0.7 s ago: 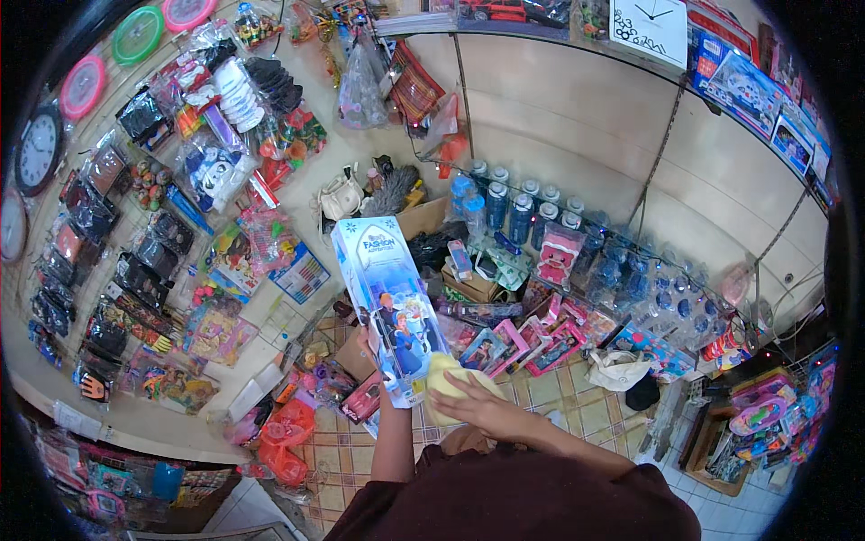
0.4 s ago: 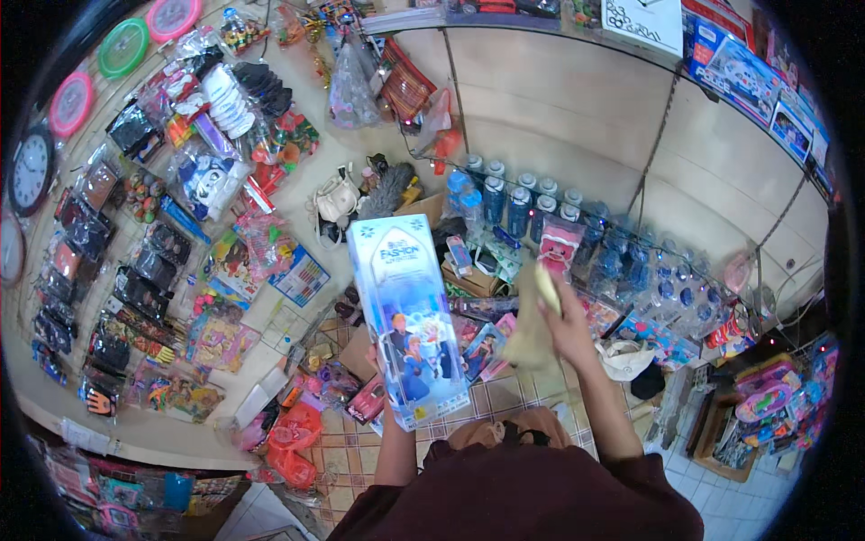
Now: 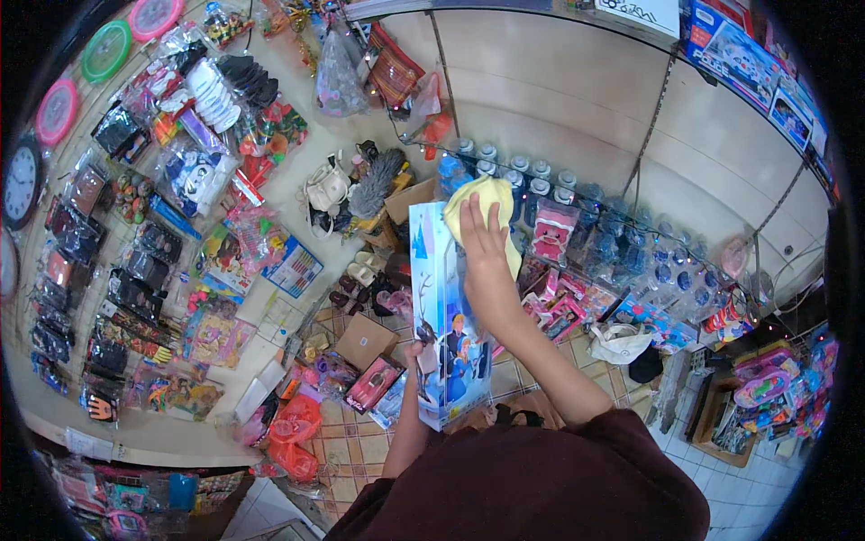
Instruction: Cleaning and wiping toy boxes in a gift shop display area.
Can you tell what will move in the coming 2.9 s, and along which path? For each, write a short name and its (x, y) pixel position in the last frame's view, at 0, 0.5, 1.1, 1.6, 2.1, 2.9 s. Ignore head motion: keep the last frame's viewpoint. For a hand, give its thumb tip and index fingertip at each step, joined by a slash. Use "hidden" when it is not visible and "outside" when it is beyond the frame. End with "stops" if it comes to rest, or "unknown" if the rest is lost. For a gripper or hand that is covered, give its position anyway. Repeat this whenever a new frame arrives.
blue fashion doll box: (450, 318) (382, 285) (429, 304) (375, 298) (397, 313) (381, 294)
yellow cleaning cloth: (484, 219) (480, 375) (456, 207) (444, 352) (513, 326) (470, 360)
left hand: (385, 340)/(406, 309) (348, 308)/(374, 277) (375, 309)/(406, 291) (347, 323)/(369, 289) (356, 351)/(393, 328) (355, 327)/(378, 281)
right hand: (476, 260)/(466, 208) (495, 394)/(454, 383) (467, 245)/(458, 195) (460, 385)/(425, 361) (531, 317)/(507, 278) (482, 395)/(457, 359)

